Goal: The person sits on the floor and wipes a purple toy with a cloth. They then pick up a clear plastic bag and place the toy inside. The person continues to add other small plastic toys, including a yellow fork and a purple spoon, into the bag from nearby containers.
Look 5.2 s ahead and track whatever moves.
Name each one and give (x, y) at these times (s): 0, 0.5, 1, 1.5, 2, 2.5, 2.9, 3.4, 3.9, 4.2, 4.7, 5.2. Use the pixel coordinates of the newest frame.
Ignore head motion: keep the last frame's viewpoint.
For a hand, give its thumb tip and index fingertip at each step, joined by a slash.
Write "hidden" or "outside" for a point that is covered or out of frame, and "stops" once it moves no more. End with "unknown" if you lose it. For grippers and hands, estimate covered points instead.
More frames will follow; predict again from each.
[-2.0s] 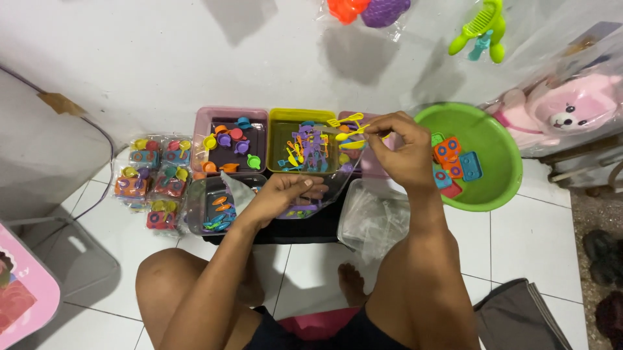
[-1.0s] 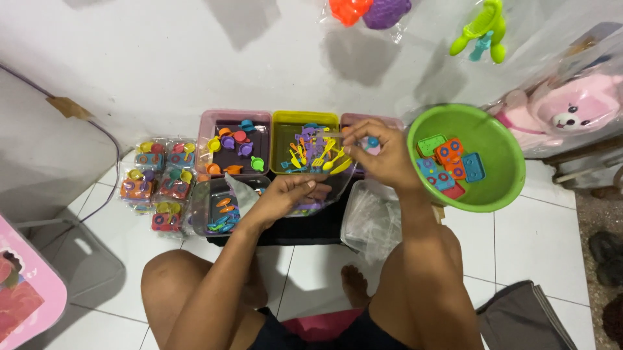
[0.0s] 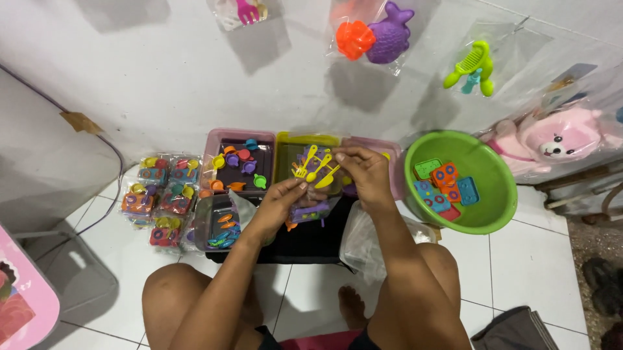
clear plastic bag with purple toy: (315, 183) (310, 175) (302, 174) (303, 172) (310, 172) (320, 170) (327, 168) (307, 151) (302, 153) (303, 151) (320, 151) (339, 167)
yellow toy utensil set: (318, 167) (306, 164) (296, 165) (298, 164) (309, 170) (323, 168) (331, 172) (310, 159) (302, 158) (304, 155) (322, 158) (340, 182)
left hand: (307, 186)/(315, 181) (311, 191)/(305, 182) (306, 186)/(299, 177) (304, 184)/(300, 176) (308, 184)/(309, 173) (319, 214)/(318, 187) (318, 211)/(327, 195) (312, 188)/(312, 179) (311, 184)/(308, 182) (315, 189)/(313, 178) (314, 196)/(317, 176) (319, 207)/(328, 192)
right hand: (337, 155)/(337, 148) (332, 162)/(329, 152) (311, 177)/(313, 173) (317, 176)/(320, 170) (331, 164)/(334, 157) (338, 158)/(336, 150) (343, 161)/(343, 148) (332, 165)/(331, 158) (318, 171)/(319, 166) (321, 170)/(322, 162) (340, 155)/(343, 143) (347, 153)/(351, 152)

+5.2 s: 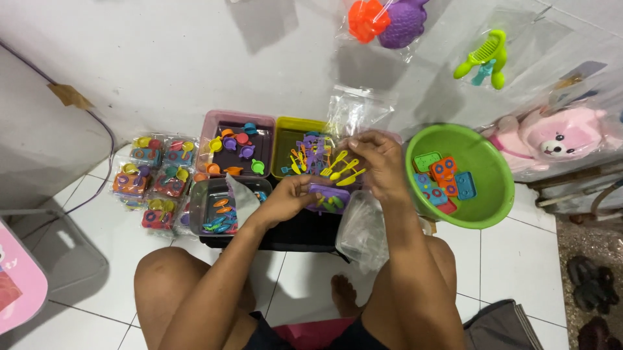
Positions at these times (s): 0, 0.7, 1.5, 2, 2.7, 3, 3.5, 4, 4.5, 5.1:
clear plastic bag with purple toy: (343, 156) (331, 146) (326, 170) (328, 172) (331, 172) (331, 169) (328, 160) (328, 168) stops
yellow toy utensil set: (343, 170) (330, 161) (331, 167) (332, 170) (334, 169) (332, 166) (330, 159) (330, 169) (330, 174) (333, 177)
left hand: (319, 196)/(330, 180) (318, 189)/(322, 172) (316, 191)/(319, 177) (316, 190)/(322, 181) (312, 175)/(323, 172) (308, 172)/(319, 169) (303, 168)/(313, 166) (306, 173)/(316, 169) (308, 174)/(318, 171) (312, 184)/(321, 173)
right hand: (352, 141)/(357, 140) (339, 157)/(341, 144) (334, 157)/(336, 148) (332, 159)/(333, 145) (334, 155)/(336, 147) (332, 155)/(333, 147) (337, 155)/(338, 146) (339, 158)/(342, 150) (327, 161)/(331, 153) (330, 159)/(335, 152)

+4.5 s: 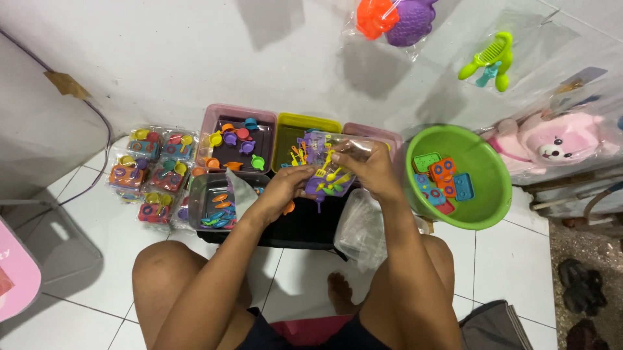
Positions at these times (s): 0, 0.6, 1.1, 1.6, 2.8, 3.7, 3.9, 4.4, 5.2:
clear plastic bag with purple toy: (333, 167) (335, 167) (337, 168) (330, 173) (308, 160) (319, 171) (314, 172) (288, 154) (290, 153)
left hand: (312, 170)/(321, 168) (315, 180)/(324, 170) (312, 178)/(320, 171) (316, 184)/(324, 169) (301, 156)/(307, 147) (328, 184)/(305, 154) (333, 182)/(301, 160) (282, 152)/(289, 143) (281, 144)/(292, 133)
right hand: (331, 158)/(335, 150) (334, 156)/(340, 149) (338, 157)/(343, 148) (330, 165)/(331, 155) (321, 175)/(320, 166) (332, 147)/(336, 147) (325, 147)/(328, 147) (338, 138)/(333, 143) (289, 209)/(294, 213)

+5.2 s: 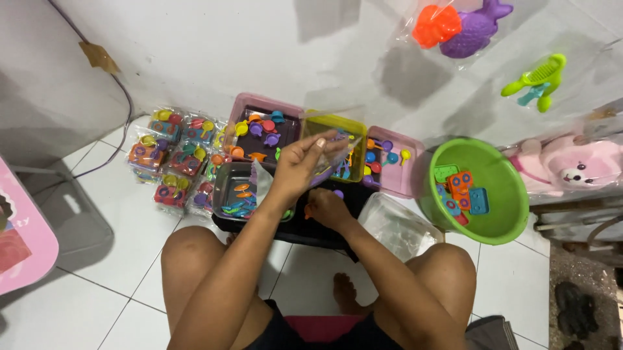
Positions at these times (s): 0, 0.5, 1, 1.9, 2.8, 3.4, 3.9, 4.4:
clear plastic bag with purple toy: (329, 151) (346, 167) (368, 188) (361, 187) (366, 176) (352, 163) (334, 135) (334, 130)
yellow toy utensil set: hidden hidden hidden hidden hidden (345, 174) (326, 150) (321, 150)
orange toy cup: (309, 210) (391, 136) (402, 154) (384, 175) (375, 172) (360, 176) (344, 148) (340, 149)
left hand: (322, 141)/(334, 131) (346, 155)/(354, 152) (366, 176)/(374, 174) (365, 175)/(371, 170) (365, 173)/(367, 147) (349, 193)/(352, 177) (337, 170)/(337, 141) (330, 171)/(330, 140)
right hand: (309, 205)/(313, 210) (396, 135)/(401, 130) (390, 167)/(400, 152) (383, 158)/(383, 155) (380, 164)/(383, 167) (399, 151)/(408, 126) (345, 187)/(346, 188) (326, 197)/(326, 194)

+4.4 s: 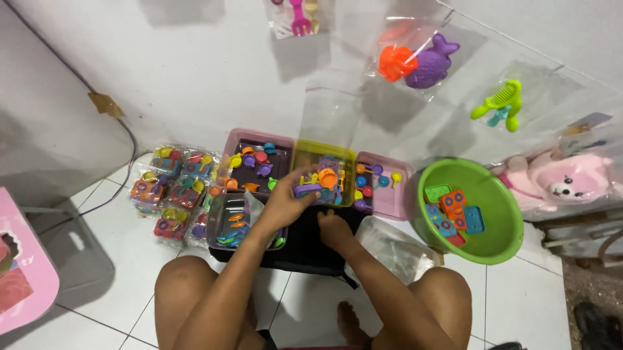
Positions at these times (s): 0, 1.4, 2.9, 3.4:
clear plastic bag with purple toy: (321, 161) (365, 212) (358, 202) (351, 199)
yellow toy utensil set: (311, 180) (336, 222) (343, 215) hidden
orange toy cup: (328, 178) (353, 231) (359, 217) (359, 214)
purple toy spoon-like pan: hidden (421, 155) (386, 172) (355, 201)
left hand: (320, 200)/(319, 171) (343, 233)/(346, 226) (352, 222)/(357, 209) (346, 217)/(349, 205)
right hand: (325, 225)/(325, 221) (422, 163)/(428, 141) (389, 165)/(392, 161) (364, 193)/(367, 171)

